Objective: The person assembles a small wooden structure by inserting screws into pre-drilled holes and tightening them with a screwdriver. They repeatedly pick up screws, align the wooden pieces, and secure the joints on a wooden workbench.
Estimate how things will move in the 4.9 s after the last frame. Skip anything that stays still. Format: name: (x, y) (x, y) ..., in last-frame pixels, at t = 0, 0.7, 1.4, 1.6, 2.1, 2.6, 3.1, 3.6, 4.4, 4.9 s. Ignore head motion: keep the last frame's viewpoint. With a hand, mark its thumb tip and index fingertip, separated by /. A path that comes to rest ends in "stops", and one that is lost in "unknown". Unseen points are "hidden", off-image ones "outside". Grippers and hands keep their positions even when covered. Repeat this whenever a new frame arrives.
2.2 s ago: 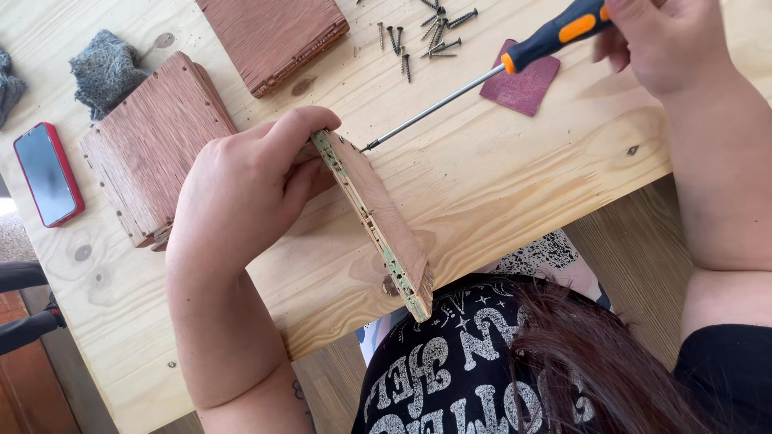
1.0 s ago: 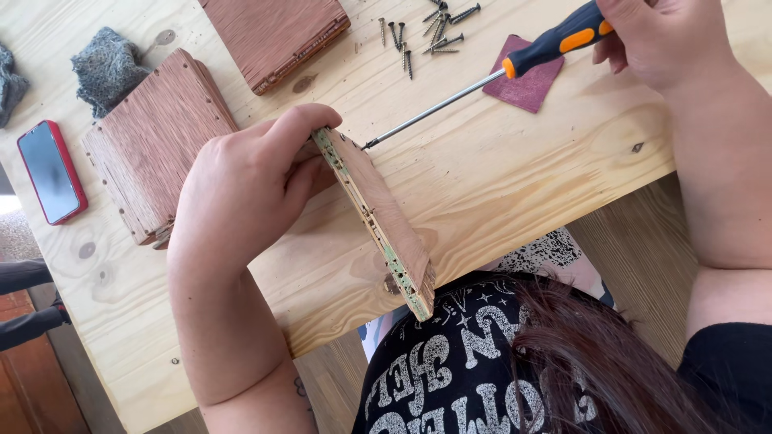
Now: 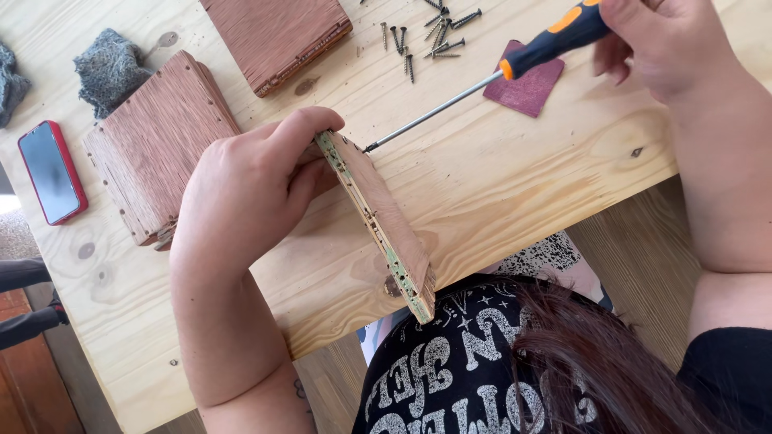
screwdriver with dark blue and orange handle: (517, 64) (516, 64) (515, 69) (514, 62) (529, 55) (546, 48) outside outside hidden hidden
left hand: (314, 166)/(326, 127) (310, 166)/(327, 125) (314, 163)/(329, 126) (315, 166)/(327, 125) (316, 160)/(330, 127) (297, 164)/(310, 146) (320, 162)/(331, 127) (316, 160)/(327, 122) (325, 159)/(333, 124) (316, 157)/(334, 119)
right hand: outside/(603, 36) outside/(602, 33) (596, 10)/(578, 39) (600, 4)/(579, 36) outside outside outside (587, 7)/outside outside unknown

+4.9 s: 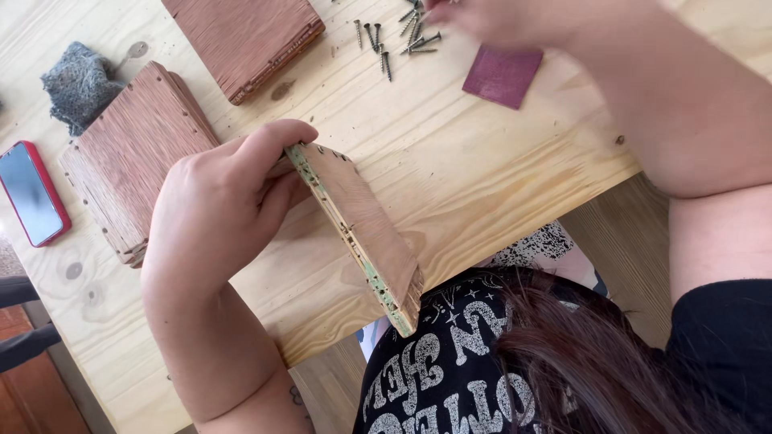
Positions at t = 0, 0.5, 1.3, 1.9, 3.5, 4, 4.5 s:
screwdriver with dark blue and orange handle: hidden hidden outside outside hidden (486, 9) (478, 28)
left hand: (284, 180)/(298, 141) (284, 177)/(297, 140) (291, 178)/(296, 143) (293, 175)/(297, 141) (294, 165)/(301, 132) (290, 166)/(303, 125) (287, 166)/(303, 128)

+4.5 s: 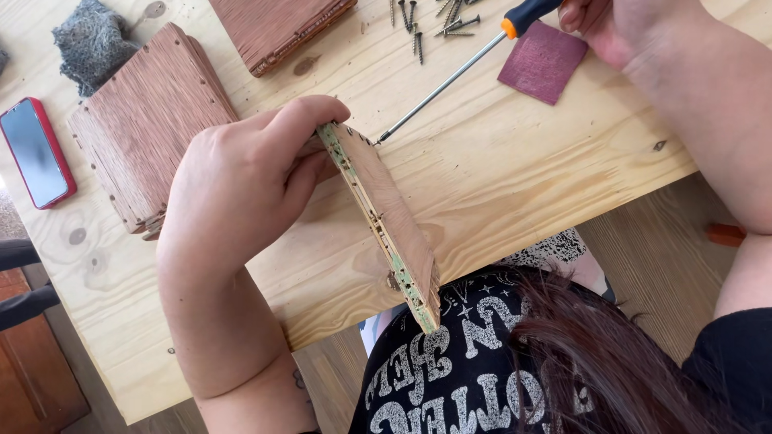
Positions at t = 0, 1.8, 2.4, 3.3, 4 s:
screwdriver with dark blue and orange handle: (516, 22) (518, 30) (514, 50) (535, 50) outside
L-shaped plywood assembly: (382, 217) (378, 224) (376, 224) (378, 221) (328, 189)
metal screw: (376, 143) (376, 145) (373, 154) (370, 160) hidden
left hand: (310, 156)/(330, 117) (307, 160)/(327, 126) (306, 165)/(326, 131) (311, 166)/(329, 127) (97, 133)/(35, 70)
right hand: outside/(588, 11) outside outside outside outside

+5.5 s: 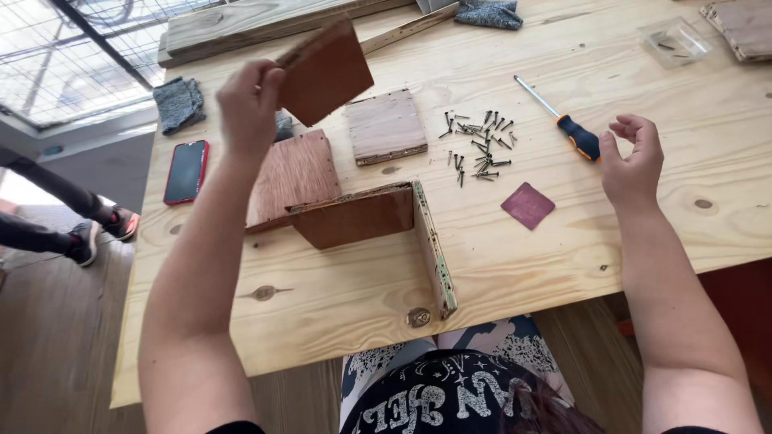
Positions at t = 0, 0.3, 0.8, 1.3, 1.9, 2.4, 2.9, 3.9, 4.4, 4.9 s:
reddish square plywood panel: (323, 72) (226, 112) (337, 320) (364, 319) (390, 319) (415, 304) (414, 299) (382, 304) stops
left hand: (280, 69)/(277, 70) (133, 164)/(139, 150) (329, 334)/(311, 291) (409, 337)/(455, 261) (391, 321)/(383, 311) (408, 309)/(401, 295) (403, 304)/(404, 287) (433, 293)/(450, 274) (420, 285)/(453, 277) (433, 289)/(449, 275)
right hand: (608, 133)/(620, 119) (554, 237)/(556, 215) (484, 294)/(488, 257) (481, 299)/(489, 259) (519, 337)/(473, 258) (526, 316)/(451, 255) (526, 313)/(452, 258) (510, 319)/(446, 263) stops

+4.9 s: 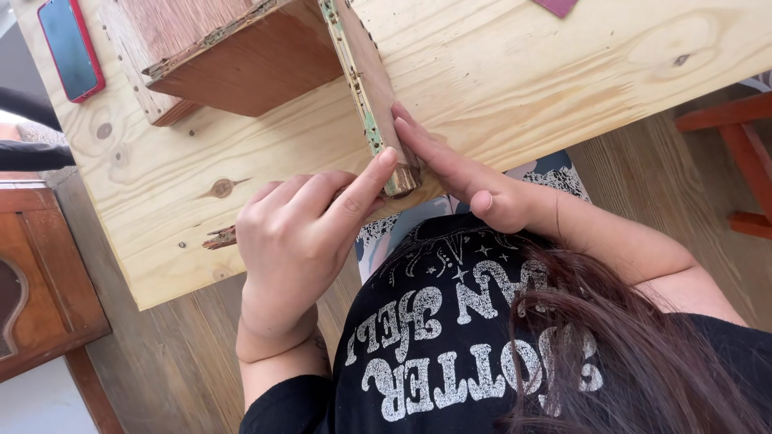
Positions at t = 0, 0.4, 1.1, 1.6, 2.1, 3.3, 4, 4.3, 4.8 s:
reddish square plywood panel: (292, 217) (291, 218) (289, 218) (290, 218) (285, 227) (287, 224) (315, 204) (324, 206) (317, 208)
left hand: (371, 177)/(387, 152) (387, 190)/(385, 148) (363, 174)/(392, 156) (363, 175)/(393, 155) (372, 189)/(388, 160) (384, 193)/(387, 162) (394, 188)/(389, 160) stops
right hand: (483, 203)/(396, 125) (478, 207)/(396, 124) (475, 206)/(396, 122) (476, 210)/(398, 124) outside unknown

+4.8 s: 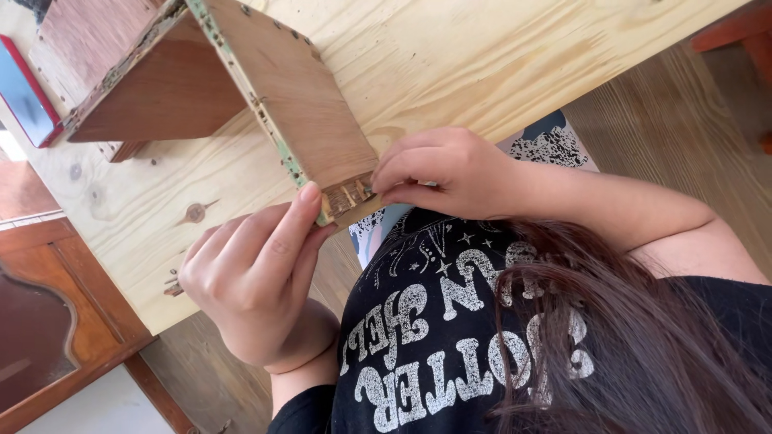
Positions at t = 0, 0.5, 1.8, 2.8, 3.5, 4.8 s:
screwdriver with dark blue and orange handle: hidden hidden outside (601, 93) (616, 96) (591, 93)
reddish square plywood panel: (244, 253) (228, 263) (211, 277) (211, 257) (208, 262) (213, 264)
dark metal screw: hidden (355, 194) (334, 216) (322, 194) (316, 204) (322, 210)
left hand: (329, 213)/(313, 192) (322, 220)/(310, 186) (277, 216)/(309, 203) (270, 201)/(304, 187) (258, 208)/(300, 189) (293, 204)/(303, 188)
right hand: (382, 199)/(379, 187) (374, 188)/(373, 176) outside (719, 43)/(714, 20) (765, 52)/outside outside/(675, 39)

